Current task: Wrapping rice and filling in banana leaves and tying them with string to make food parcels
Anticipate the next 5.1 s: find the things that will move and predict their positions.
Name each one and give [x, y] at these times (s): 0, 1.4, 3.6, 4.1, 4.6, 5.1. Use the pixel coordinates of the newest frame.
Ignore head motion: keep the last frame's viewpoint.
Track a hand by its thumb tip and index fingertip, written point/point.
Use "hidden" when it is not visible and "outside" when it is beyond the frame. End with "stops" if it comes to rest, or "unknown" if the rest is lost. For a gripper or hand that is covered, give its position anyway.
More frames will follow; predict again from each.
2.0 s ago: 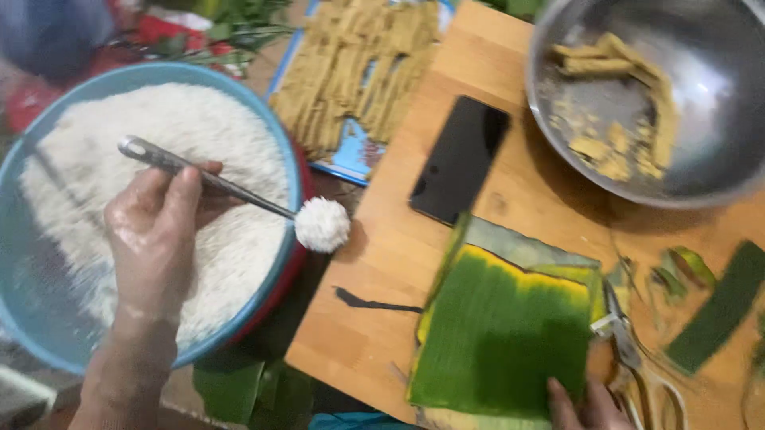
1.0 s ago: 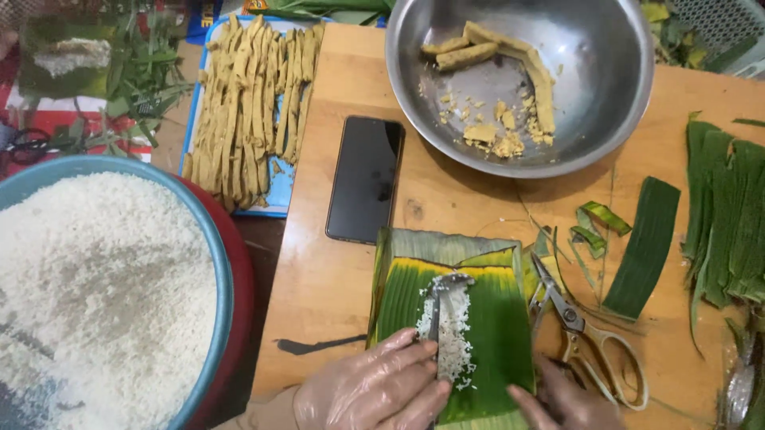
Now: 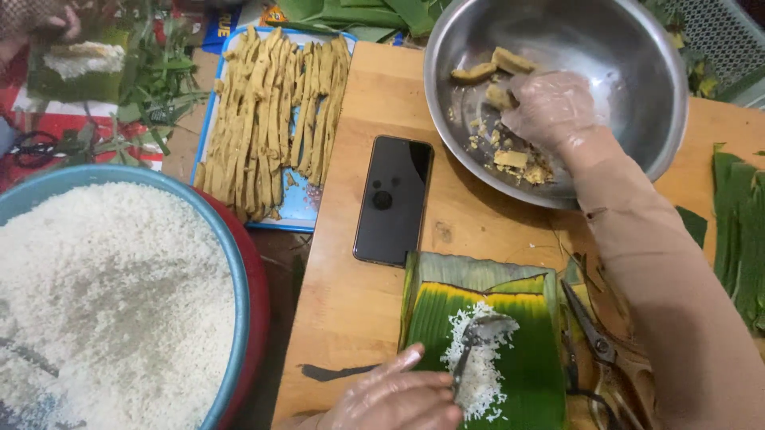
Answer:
metal spoon: [463, 358] [168, 335] [462, 364] [330, 369] [192, 373] [192, 373]
banana leaf wrapper parcel: [484, 346] [484, 346] [484, 346] [484, 346] [484, 346] [488, 378]
short yellow filling piece: [501, 97] [489, 368] stops
left hand: [444, 426]/[457, 408] [142, 346]/[141, 332] outside unknown
right hand: [503, 100]/[517, 106] [541, 329]/[542, 293] [522, 349]/[526, 309] [567, 418]/[562, 391] [533, 415]/[551, 429] [527, 411]/[530, 380]

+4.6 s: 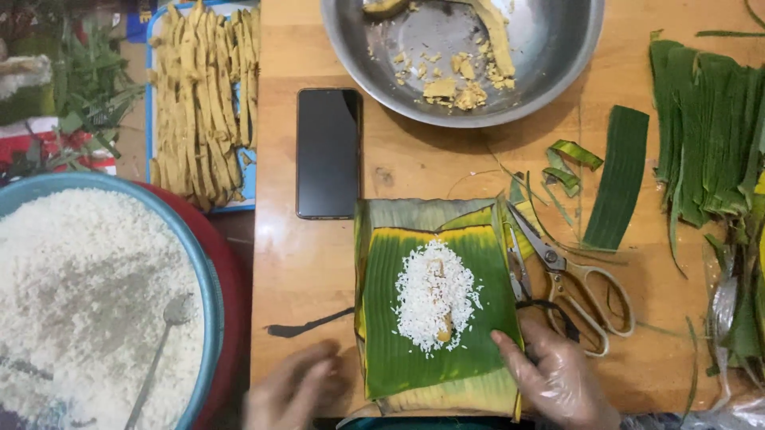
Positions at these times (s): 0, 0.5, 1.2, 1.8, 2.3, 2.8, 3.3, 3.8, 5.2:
black string: [308, 325] [308, 325] [308, 325] [308, 325] [308, 325] [308, 325] [308, 325] [308, 325] [455, 296]
thin yellow-gray leaf strip: hidden hidden hidden hidden hidden hidden [683, 269] [603, 221] [603, 201]
left hand: [335, 358]/[342, 344] [402, 320]/[390, 289] [420, 310]/[410, 316] [398, 316]/[414, 310] [433, 312]/[417, 299] [449, 324]/[421, 299] [449, 323]/[420, 298] [453, 324]/[433, 309] [451, 321]/[443, 317]
right hand: [499, 340]/[517, 350] [486, 337]/[488, 308] [438, 340]/[434, 293] [435, 335]/[434, 295] [468, 340]/[456, 287] [456, 313]/[461, 306] [686, 237]/[691, 227] [468, 241]/[466, 210] [490, 341]/[505, 338]

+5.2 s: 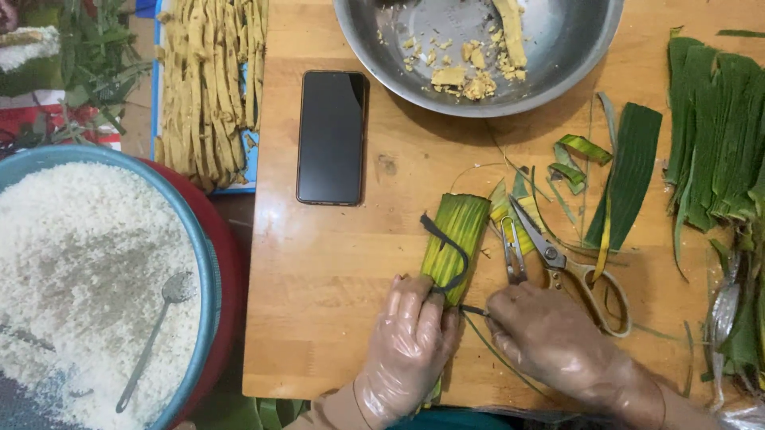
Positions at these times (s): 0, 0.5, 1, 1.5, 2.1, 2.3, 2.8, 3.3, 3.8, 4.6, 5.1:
black string: [455, 282] [449, 252] [455, 287] [465, 304] [462, 300] [460, 294] [442, 304] [425, 302] [440, 296] [450, 285] [451, 301]
left hand: [450, 306]/[442, 300] [449, 308]/[440, 302] [447, 311]/[442, 292] [442, 312]/[443, 300] [429, 318]/[432, 310] [431, 326]/[433, 326] [405, 334]/[403, 332] [428, 327]/[414, 298] [427, 303]/[425, 317] [444, 322]/[447, 309] [450, 322]/[445, 300]
right hand: [488, 329]/[502, 327] [467, 308]/[454, 295] [457, 307]/[452, 286] [454, 307]/[452, 308] [462, 307]/[469, 309] [465, 308]/[470, 306] [463, 308]/[469, 307] [463, 308]/[467, 307] [465, 304]/[466, 297] [456, 311]/[460, 297] [448, 315]/[454, 308]

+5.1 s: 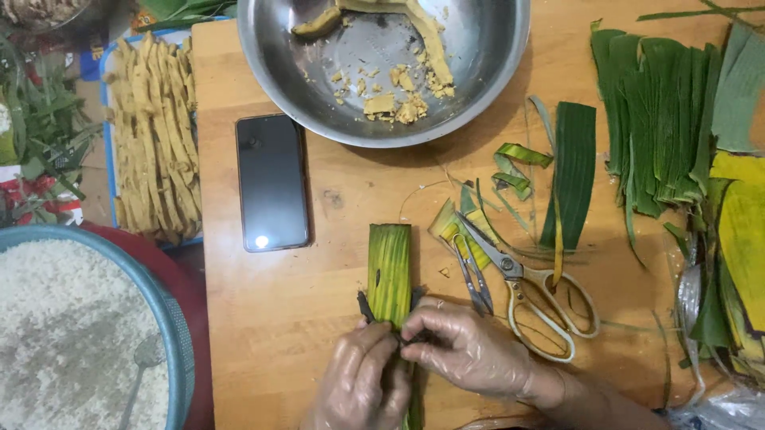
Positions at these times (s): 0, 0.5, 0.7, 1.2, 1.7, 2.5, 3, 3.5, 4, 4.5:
banana leaf wrapper parcel: [392, 322] [392, 329] [392, 329] [391, 331] [391, 327] [392, 322] [401, 317] [397, 313] [397, 308] [397, 306]
large cream-handled scissors: [520, 276] [520, 276] [520, 276] [510, 318] [589, 373] stops
small metal thread snips: [472, 275] [472, 275] [472, 275] [474, 281] [524, 365] stops
dark green leaf strip: [570, 176] [570, 176] [570, 176] [570, 176] [570, 176] [563, 150] [574, 168] stops
thin yellow-gray leaf strip: [557, 197] [557, 197] [557, 197] [554, 242] [564, 210] hidden hidden hidden hidden hidden
bunch of yellow-green leaf scraps: [518, 167] [518, 167] [518, 167] [518, 167] [518, 167] [518, 167] [478, 219] hidden hidden hidden
left hand: [404, 359]/[395, 337] [390, 366]/[381, 374] [384, 370]/[378, 376] [370, 379]/[369, 364] [369, 373]/[372, 365] [367, 367]/[370, 357] [372, 364]/[375, 354] [365, 362]/[371, 351] [370, 353]/[376, 346] [373, 351]/[379, 349]
right hand: [402, 351]/[408, 343] [419, 329]/[421, 326] [423, 323]/[420, 318] [479, 305]/[493, 269] [555, 289]/[551, 263] [579, 221]/[580, 206] [465, 235]/[468, 223] outside [487, 268]/[475, 246] [476, 260]/[467, 249]

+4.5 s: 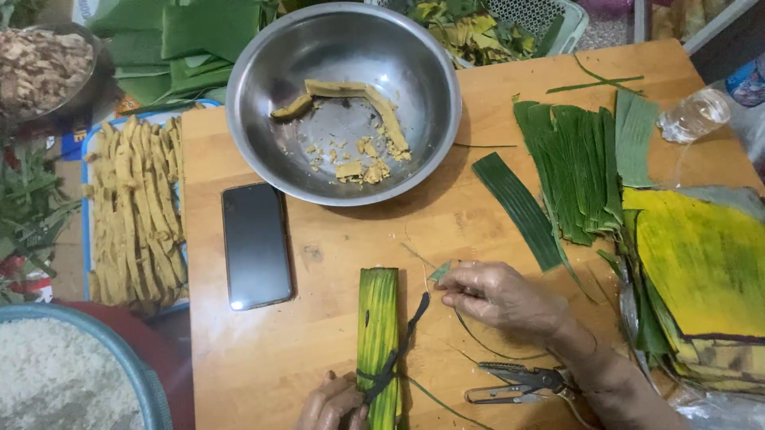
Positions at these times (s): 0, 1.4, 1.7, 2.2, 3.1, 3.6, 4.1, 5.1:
banana leaf wrapper parcel: [379, 352] [382, 391] outside outside [370, 382] [384, 392] [388, 390] [376, 415]
large cream-handled scissors: [552, 380] [552, 380] [552, 380] [566, 376] [468, 378] [482, 377] [473, 405] [485, 408]
left hand: [359, 399]/[364, 396] [369, 400]/[359, 352] outside/[407, 399] outside/[404, 404] [395, 400]/[399, 371] [413, 421]/[416, 383] [422, 420]/[417, 396] outside/[434, 416]
right hand: [445, 300]/[437, 291] [393, 416]/[389, 389] outside/[438, 420] [607, 404]/[594, 351] [493, 414]/[473, 327] [509, 400]/[488, 332] outside/[463, 345] [507, 414]/[475, 370]

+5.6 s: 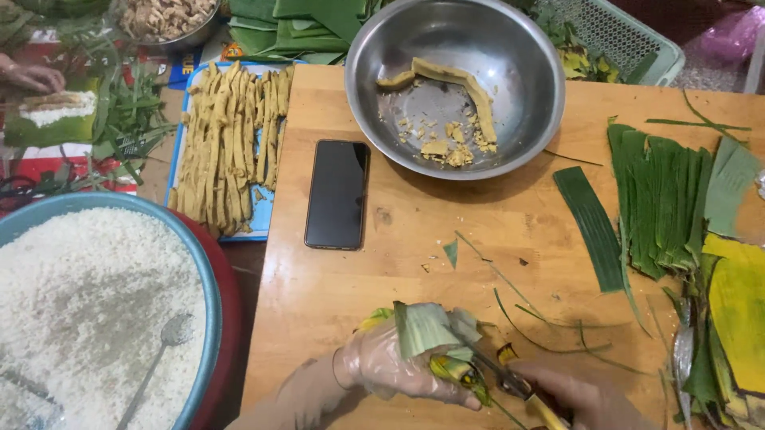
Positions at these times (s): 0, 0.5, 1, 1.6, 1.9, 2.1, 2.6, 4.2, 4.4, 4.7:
banana leaf wrapper parcel: [440, 356] [450, 358] [421, 353] [419, 369] [424, 369] [426, 366] [429, 360] [419, 354] [423, 352] [425, 346]
large cream-handled scissors: [520, 388] [538, 304] [531, 296] stops
dark green leaf strip: [591, 227] [591, 227] [591, 227] [591, 227] [591, 227] [591, 227] [591, 227] [591, 227] [583, 206] [573, 240]
left hand: [481, 404]/[465, 371] [464, 396]/[475, 329] [445, 358]/[438, 318] [450, 381]/[437, 342] [461, 385]/[444, 349] [458, 378]/[447, 345] [446, 393]/[442, 330] [419, 359]/[430, 341] [421, 357]/[424, 332] [422, 354]/[420, 327]
right hand: [525, 429]/[508, 370] [533, 333]/[551, 296] [464, 378]/[458, 341] [443, 384]/[426, 343] [456, 381]/[442, 345] [466, 385]/[451, 341] [443, 367]/[451, 344] [465, 364]/[456, 339] [580, 231]/[588, 222] [575, 247]/[587, 244]

